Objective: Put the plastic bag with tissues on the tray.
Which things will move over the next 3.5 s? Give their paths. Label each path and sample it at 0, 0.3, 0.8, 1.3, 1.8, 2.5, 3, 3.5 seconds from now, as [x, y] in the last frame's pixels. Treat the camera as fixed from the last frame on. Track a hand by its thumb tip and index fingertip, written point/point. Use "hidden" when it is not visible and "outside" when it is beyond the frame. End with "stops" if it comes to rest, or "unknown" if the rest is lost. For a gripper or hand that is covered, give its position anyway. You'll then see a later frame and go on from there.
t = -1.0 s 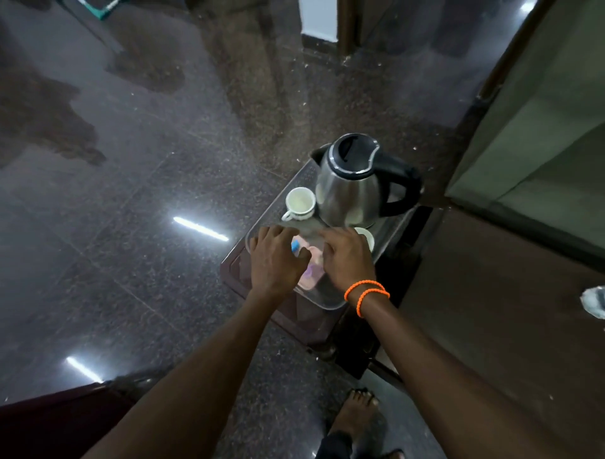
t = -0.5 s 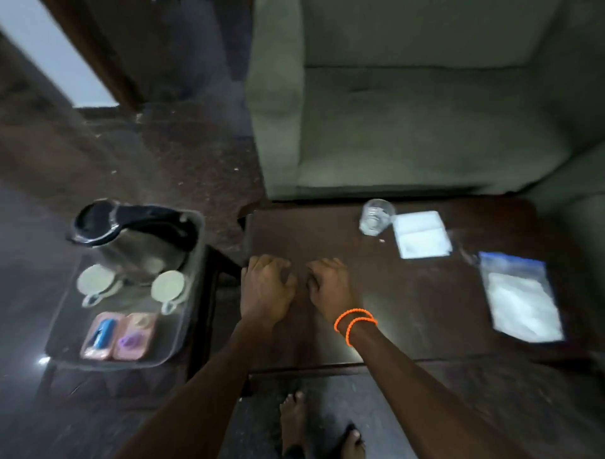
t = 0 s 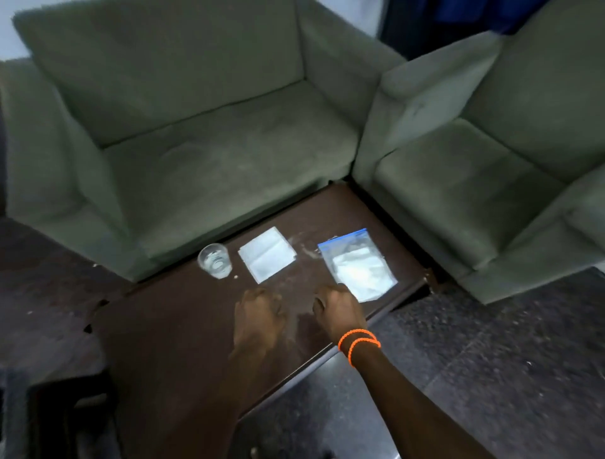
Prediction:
clear zip bag of white tissues with blue seal: [359, 267] [359, 267] [355, 267] [348, 252] [346, 264] [222, 318] outside outside
left hand: [281, 310]/[280, 308] [326, 290]/[322, 289] [338, 275]/[339, 285] [316, 249]/[336, 262] [327, 258]/[329, 261] [183, 313]/[189, 316] outside outside
right hand: [318, 300]/[319, 300] [367, 275]/[365, 269] [374, 261]/[382, 259] [387, 226]/[376, 246] [356, 257]/[358, 241] [234, 310]/[232, 281] outside outside

